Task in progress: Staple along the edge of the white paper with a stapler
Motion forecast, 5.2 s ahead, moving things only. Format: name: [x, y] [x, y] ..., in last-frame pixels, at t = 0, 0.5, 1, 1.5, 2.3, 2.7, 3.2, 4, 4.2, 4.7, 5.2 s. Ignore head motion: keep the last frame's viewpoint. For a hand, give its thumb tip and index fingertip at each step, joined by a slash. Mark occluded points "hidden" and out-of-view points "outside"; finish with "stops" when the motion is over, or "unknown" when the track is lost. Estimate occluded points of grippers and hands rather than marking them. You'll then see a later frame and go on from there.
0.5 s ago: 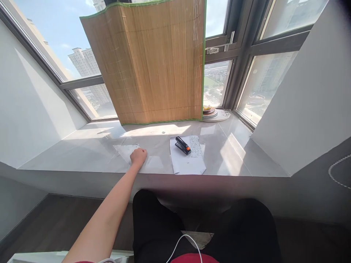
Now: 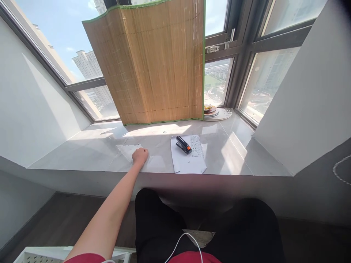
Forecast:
black stapler with orange button: [184, 145] [184, 145] [183, 144] [185, 151] [185, 151] [185, 152] [184, 151] [163, 158] [162, 157] [187, 148] [189, 151]
left hand: [144, 150]/[144, 153] [145, 150]/[146, 154] [179, 159]/[178, 152] [178, 158]/[175, 151] [177, 159]/[173, 148] [165, 149]/[166, 146] [154, 149]/[160, 147] [150, 150]/[159, 146] [150, 151]/[157, 147] [151, 151]/[157, 146] [153, 150]/[159, 146]

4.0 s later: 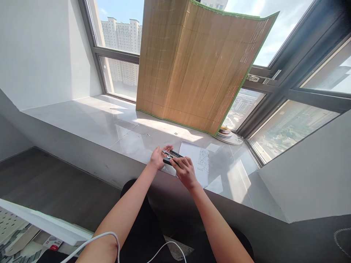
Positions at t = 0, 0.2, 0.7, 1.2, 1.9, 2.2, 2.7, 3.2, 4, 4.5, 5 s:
black stapler with orange button: [173, 159] [172, 158] [197, 158] [199, 161] [197, 160] stops
small silver staple strip: hidden hidden [166, 152] [167, 152] [191, 147] [220, 150] stops
small silver staple strip: [176, 134] [176, 134] [176, 134] [176, 134] [176, 134] [176, 134] [176, 134] [176, 134] [185, 147] [184, 151] hidden
left hand: [161, 145]/[170, 145] [160, 146]/[169, 145] [161, 146]/[169, 144] [163, 146]/[171, 145] [162, 145]/[169, 145] [163, 145]/[169, 145] [167, 147]/[170, 147] [176, 136]/[176, 135] [185, 149]/[188, 147] [187, 152]/[189, 152] [188, 155]/[188, 154]
right hand: [176, 164]/[168, 161] [175, 164]/[168, 161] [197, 158]/[199, 155] [187, 156]/[186, 153] [192, 149]/[191, 141] [221, 150]/[224, 145] [223, 158]/[224, 158] [223, 160]/[223, 162] [222, 157]/[223, 160] [199, 163]/[199, 157] [200, 162]/[199, 156]

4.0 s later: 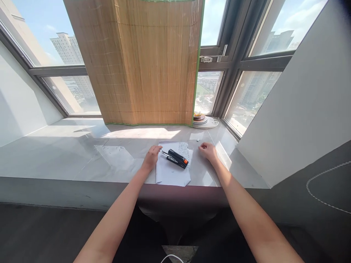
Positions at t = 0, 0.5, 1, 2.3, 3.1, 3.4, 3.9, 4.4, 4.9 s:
black stapler with orange button: [177, 159] [176, 156] [175, 157] [175, 159] [201, 157] [201, 159] [197, 159] stops
left hand: [160, 151]/[162, 149] [163, 153]/[165, 153] [165, 156]/[166, 155] [166, 158]/[163, 154] [179, 171]/[184, 165] [183, 172]/[189, 165] [183, 174]/[187, 167] [185, 173]/[193, 166] [185, 172]/[194, 166]
right hand: [199, 146]/[201, 149] [176, 161]/[175, 155] [177, 160]/[174, 155] [176, 158]/[173, 152] [203, 158]/[199, 153] [203, 157]/[197, 153] [202, 161]/[192, 153] stops

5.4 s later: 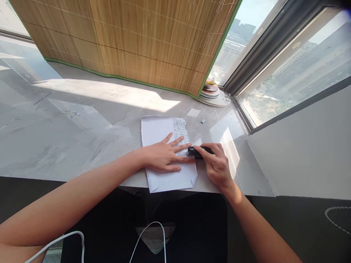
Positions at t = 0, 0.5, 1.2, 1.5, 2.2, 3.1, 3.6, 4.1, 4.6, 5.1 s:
left hand: [180, 170]/[195, 162] [178, 162]/[192, 155] [176, 162]/[186, 160] [176, 162]/[188, 159] [177, 162]/[183, 158] stops
right hand: [207, 155]/[194, 146] [215, 147]/[206, 137] stops

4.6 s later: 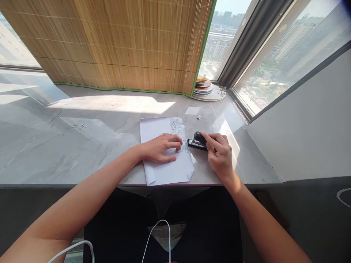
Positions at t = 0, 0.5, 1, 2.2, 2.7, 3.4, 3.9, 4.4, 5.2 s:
white paper with handwriting: [166, 150] [166, 150] [166, 151] [196, 154] [196, 154] [196, 154] [186, 149] [120, 151] [163, 150]
left hand: [176, 159]/[180, 155] [176, 159]/[180, 155] [176, 159]/[184, 146] [139, 112]/[129, 122] [139, 110]/[131, 122] [137, 131]/[123, 140] [88, 149]/[84, 153] [85, 147]/[83, 153] [119, 150]/[121, 151]
right hand: [209, 142]/[200, 133] [209, 142]/[200, 133] [206, 142]/[202, 131] [217, 141]/[219, 141] unknown

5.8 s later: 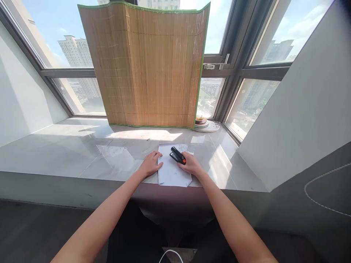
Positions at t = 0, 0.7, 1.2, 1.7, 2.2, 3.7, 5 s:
black stapler with orange button: [178, 156] [175, 156] [175, 156] [172, 156] [150, 161] [170, 156] [170, 156]
small silver staple strip: hidden hidden hidden hidden hidden [197, 141] [187, 145]
left hand: [162, 162]/[163, 157] [164, 163]/[162, 157] [164, 163]/[161, 154] [146, 149]/[150, 147] [137, 154]/[148, 148] [145, 155]/[146, 154] [148, 156]/[152, 156]
right hand: [178, 161]/[180, 159] [187, 153]/[183, 155] [186, 153]/[185, 157] [173, 159]/[173, 155] [159, 164]/[154, 163] [200, 141]/[201, 142] [181, 154]/[181, 154]

